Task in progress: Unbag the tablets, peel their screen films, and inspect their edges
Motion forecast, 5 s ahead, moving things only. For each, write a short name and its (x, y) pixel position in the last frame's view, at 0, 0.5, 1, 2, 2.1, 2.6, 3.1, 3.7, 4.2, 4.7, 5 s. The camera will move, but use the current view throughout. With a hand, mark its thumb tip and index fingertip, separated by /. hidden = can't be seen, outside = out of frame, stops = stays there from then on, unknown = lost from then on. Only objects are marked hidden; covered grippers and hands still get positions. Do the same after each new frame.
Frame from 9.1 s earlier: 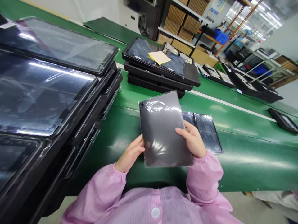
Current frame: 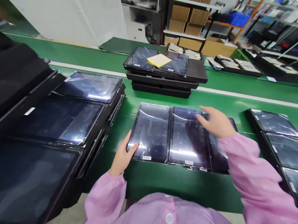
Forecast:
black tablet: (151, 133) (152, 136) (151, 134) (133, 126) (133, 135) (171, 164) (149, 129) stops
clear screen film: (151, 133) (153, 137) (164, 151) (150, 127) (147, 127) (135, 123) (149, 129) stops
clear screen film: (189, 137) (189, 137) (189, 137) (189, 137) (189, 137) (189, 137) (189, 137) (188, 136) (205, 141) (188, 130) (186, 128)
left hand: (136, 142)/(131, 129) (139, 157)/(134, 137) (140, 162)/(129, 138) (130, 149)/(131, 137) (129, 149)/(130, 136) (127, 148)/(128, 133) (137, 148)/(137, 131) (171, 151)/(170, 130) (171, 156)/(170, 130) (170, 149)/(170, 130) (170, 147)/(168, 130)
right hand: (196, 116)/(196, 110) (166, 111)/(162, 112) (185, 128)/(196, 126) (155, 110)/(149, 103) (146, 104)/(143, 103) (149, 96)/(146, 95) (190, 91)/(186, 89) (197, 116)/(198, 118) (226, 117)/(230, 121) (198, 111)/(204, 108) (183, 99)/(179, 96)

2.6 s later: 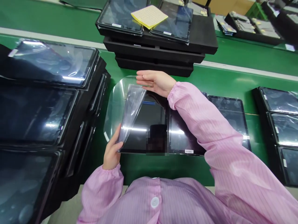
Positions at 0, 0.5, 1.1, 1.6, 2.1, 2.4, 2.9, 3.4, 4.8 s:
black tablet: (170, 152) (144, 118) stops
clear screen film: (125, 112) (143, 118) (143, 118) (143, 118) (143, 118) (143, 118) (143, 118) (143, 118) hidden
clear screen film: (183, 129) (183, 129) (190, 123) (210, 130) (191, 118) (189, 116) (177, 116) (187, 119) (187, 119)
clear screen film: (229, 118) (229, 118) (229, 118) (229, 118) (229, 118) (229, 118) (229, 118) (229, 118) (253, 162)
left hand: (121, 139)/(120, 122) (131, 139)/(129, 121) (170, 140)/(168, 118) (170, 145)/(169, 119) (169, 139)/(169, 118) (169, 136)/(166, 118) (166, 136)/(167, 118) (213, 137)/(207, 123) unknown
right hand: (140, 75)/(135, 73) (195, 65)/(189, 64) (201, 99)/(201, 101) (242, 102)/(243, 105) (205, 94)/(212, 90) (186, 77)/(181, 74) (195, 86)/(188, 80) (232, 99)/(229, 97) outside

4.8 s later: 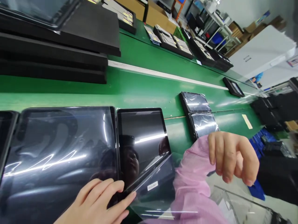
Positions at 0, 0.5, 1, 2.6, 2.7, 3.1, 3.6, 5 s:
black tablet: (6, 137) (6, 137) (6, 137) hidden outside outside hidden (64, 147)
black tablet: (143, 146) (143, 146) (143, 146) (164, 147) (159, 155) (110, 147) (116, 143) hidden
clear screen film: hidden hidden hidden hidden outside hidden hidden (29, 171)
clear screen film: (175, 187) (131, 146) (136, 150) (164, 147) (159, 155) (112, 145) (117, 141) hidden
right hand: (234, 178)/(231, 168) (134, 98)/(142, 100) (164, 98)/(166, 95) (177, 99)/(174, 107) (162, 99)/(164, 108) (110, 101)/(115, 101) (107, 98)/(115, 95) (82, 138)/(100, 118)

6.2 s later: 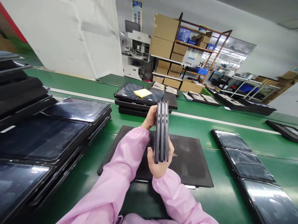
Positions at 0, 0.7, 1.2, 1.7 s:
black tablet: (157, 132) (165, 132) (165, 130) (167, 129)
black tablet: (162, 132) (169, 133) (169, 131) (171, 129)
black tablet: (167, 132) (173, 132) (173, 130) (175, 129)
left hand: (157, 106)/(161, 116) (163, 102)/(165, 114) (162, 104)/(165, 114) (164, 101)/(164, 113)
right hand: (151, 147)/(163, 137) (156, 145)/(167, 136) (155, 143)/(168, 135) (155, 146)/(171, 135)

